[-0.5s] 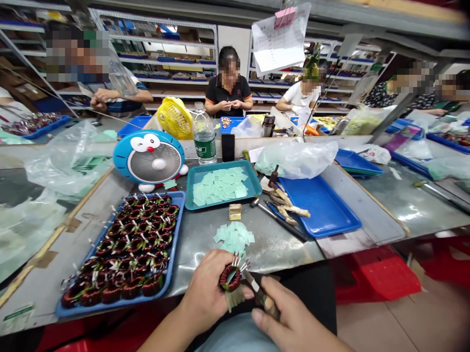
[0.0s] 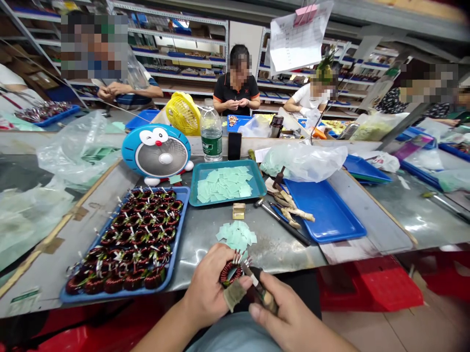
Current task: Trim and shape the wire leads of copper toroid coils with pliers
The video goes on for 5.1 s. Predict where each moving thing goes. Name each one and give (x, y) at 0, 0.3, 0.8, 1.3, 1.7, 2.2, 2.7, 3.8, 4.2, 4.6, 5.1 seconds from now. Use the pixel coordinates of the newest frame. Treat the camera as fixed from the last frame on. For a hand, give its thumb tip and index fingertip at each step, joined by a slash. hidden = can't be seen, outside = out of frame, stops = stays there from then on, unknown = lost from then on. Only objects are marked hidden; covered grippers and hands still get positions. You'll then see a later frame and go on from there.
copper toroid coil: (231, 274) (230, 278) (216, 283) (222, 286) (218, 287) (197, 274) (214, 287) (219, 261) (225, 269) (223, 271) (224, 276)
pliers with wrapped handles: (258, 287) (259, 290) (269, 279) (249, 250) (251, 256) (265, 267) (236, 252) (265, 267) (269, 260) (269, 252) (271, 289)
left hand: (247, 280)/(241, 271) (247, 280)/(239, 274) (234, 293)/(226, 273) (242, 306)/(229, 279) (239, 314)/(226, 278) (188, 255)/(215, 270) (207, 257)/(232, 282) (229, 266)/(230, 250) (240, 290)/(233, 252) (231, 291)/(230, 257) (244, 292)/(233, 263)
right hand: (253, 312)/(252, 297) (255, 302)/(255, 301) (261, 294)/(262, 288) (238, 270)/(238, 257) (245, 255)/(242, 258) (252, 281)/(253, 281) (220, 266)/(225, 264) (262, 278)/(257, 265) (256, 272)/(254, 265) (255, 261)/(255, 262) (265, 313)/(260, 291)

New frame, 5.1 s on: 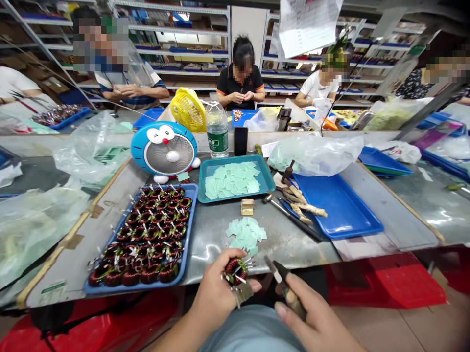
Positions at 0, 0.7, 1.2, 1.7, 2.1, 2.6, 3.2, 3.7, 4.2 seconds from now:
copper toroid coil: (236, 271) (234, 284) (235, 270) (241, 268) (240, 271) (239, 269) (240, 271) (243, 272) (240, 268)
pliers with wrapped handles: (283, 285) (265, 300) (274, 288) (269, 288) (272, 288) (271, 286) (270, 286) (272, 282) (271, 281)
left hand: (257, 288)/(245, 259) (250, 286)/(245, 275) (246, 269)/(242, 252) (247, 263)/(244, 250) (244, 265)/(243, 255) (244, 264)/(241, 253) (248, 267)/(244, 253) (241, 264)/(243, 253) (240, 260)/(239, 250)
right hand: (279, 308)/(272, 287) (281, 313)/(274, 311) (272, 315)/(265, 283) (265, 317)/(260, 284) (270, 315)/(260, 287) (270, 314)/(261, 289) (271, 311)/(263, 291) (276, 291)/(268, 278) (270, 299)/(266, 285)

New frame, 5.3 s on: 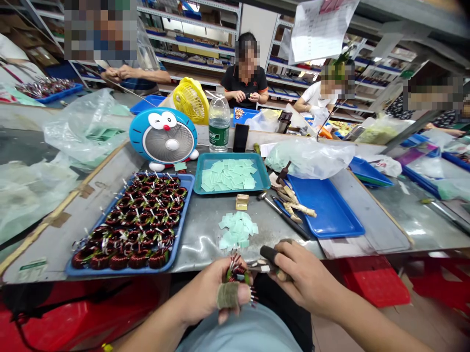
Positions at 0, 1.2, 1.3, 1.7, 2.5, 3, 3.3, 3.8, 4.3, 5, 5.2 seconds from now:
copper toroid coil: (237, 277) (242, 276) (242, 277) (240, 287) (241, 289) (240, 280) (243, 289) (241, 291) (236, 263) (245, 252) (248, 250)
pliers with wrapped handles: (270, 268) (277, 278) (277, 279) (278, 285) (272, 279) (275, 275) (263, 270) (259, 269) (281, 266) (270, 265) (274, 265)
left hand: (254, 297)/(249, 285) (262, 294)/(248, 277) (263, 294)/(249, 277) (261, 306)/(250, 288) (261, 320)/(249, 290) (256, 303)/(249, 275) (259, 324)/(251, 288) (250, 328)/(249, 300) (250, 270)/(243, 260) (234, 253)/(241, 250) (235, 250)/(242, 248)
right hand: (277, 272)/(276, 272) (286, 285)/(280, 279) (287, 285)/(281, 279) (293, 292)/(293, 296) (284, 281)/(279, 280) (285, 275)/(279, 272) (279, 267)/(274, 269) (272, 264)/(270, 265) (285, 276)/(281, 268) (270, 286)/(265, 274) (271, 280)/(268, 276)

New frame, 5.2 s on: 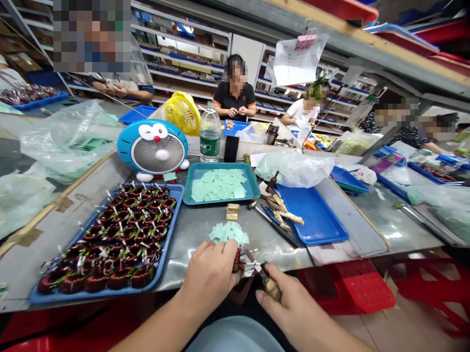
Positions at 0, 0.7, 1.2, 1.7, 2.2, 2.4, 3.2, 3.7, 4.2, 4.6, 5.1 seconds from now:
copper toroid coil: (237, 262) (236, 292) (239, 289) (238, 297) (238, 294) (238, 292) (240, 298) (238, 292) (237, 302) stops
pliers with wrapped handles: (264, 276) (264, 278) (267, 280) (269, 285) (270, 282) (269, 284) (273, 286) (278, 290) (282, 311) (278, 312) (286, 291)
left hand: (224, 262)/(231, 259) (250, 321)/(252, 303) (261, 322)/(248, 296) (256, 333)/(245, 309) (257, 329)/(243, 305) (258, 326)/(244, 302) (257, 331)/(244, 306) (261, 323)/(247, 299) (265, 333)/(250, 309) (271, 320)/(256, 297) (263, 338)/(250, 307)
right hand: (260, 292)/(258, 287) (272, 285)/(271, 284) (273, 286)/(274, 286) (277, 292)/(274, 292) (276, 292)/(278, 291) (275, 294)/(276, 292) (282, 288)/(281, 291) (289, 292)/(288, 297) (289, 316)/(278, 306) (280, 316)/(272, 296) (289, 296)/(283, 292)

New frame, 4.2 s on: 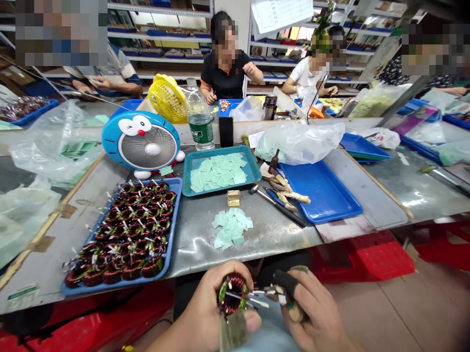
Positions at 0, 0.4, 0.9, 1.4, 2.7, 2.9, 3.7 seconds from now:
copper toroid coil: (233, 293) (235, 292) (237, 289) (245, 297) (247, 301) (251, 304) (241, 288)
pliers with wrapped handles: (283, 297) (279, 298) (288, 276) (272, 278) (280, 282) (282, 284) (284, 280)
left hand: (261, 324)/(247, 299) (265, 315)/(252, 289) (261, 327)/(249, 296) (266, 343)/(252, 308) (261, 337)/(250, 310) (263, 341)/(250, 312) (266, 319)/(252, 293)
right hand: (292, 301)/(278, 292) (282, 301)/(272, 283) (292, 281)/(285, 277) (285, 277)/(282, 281) (289, 278)/(288, 284) (294, 280)/(292, 286) (299, 281)/(297, 288)

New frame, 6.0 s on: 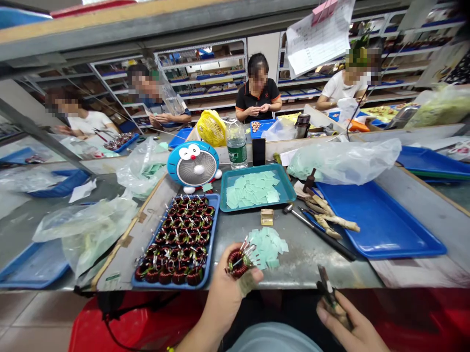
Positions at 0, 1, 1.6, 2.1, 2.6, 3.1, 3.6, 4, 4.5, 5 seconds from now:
copper toroid coil: (238, 263) (259, 284) (262, 282) (261, 282) (263, 287) (268, 289) (272, 278) (273, 277) (272, 270) (274, 263)
pliers with wrapped handles: hidden (310, 301) (304, 308) (302, 313) (304, 298) (303, 305) (306, 288) (309, 288) (306, 279) (304, 269)
left hand: (261, 271)/(247, 247) (285, 313)/(270, 276) (281, 298)/(269, 277) (276, 287)/(268, 274) (280, 305)/(271, 287) (288, 317)/(271, 294) (288, 292)/(274, 279) (296, 292)/(276, 276) (293, 279)/(273, 270) (293, 268)/(274, 260)

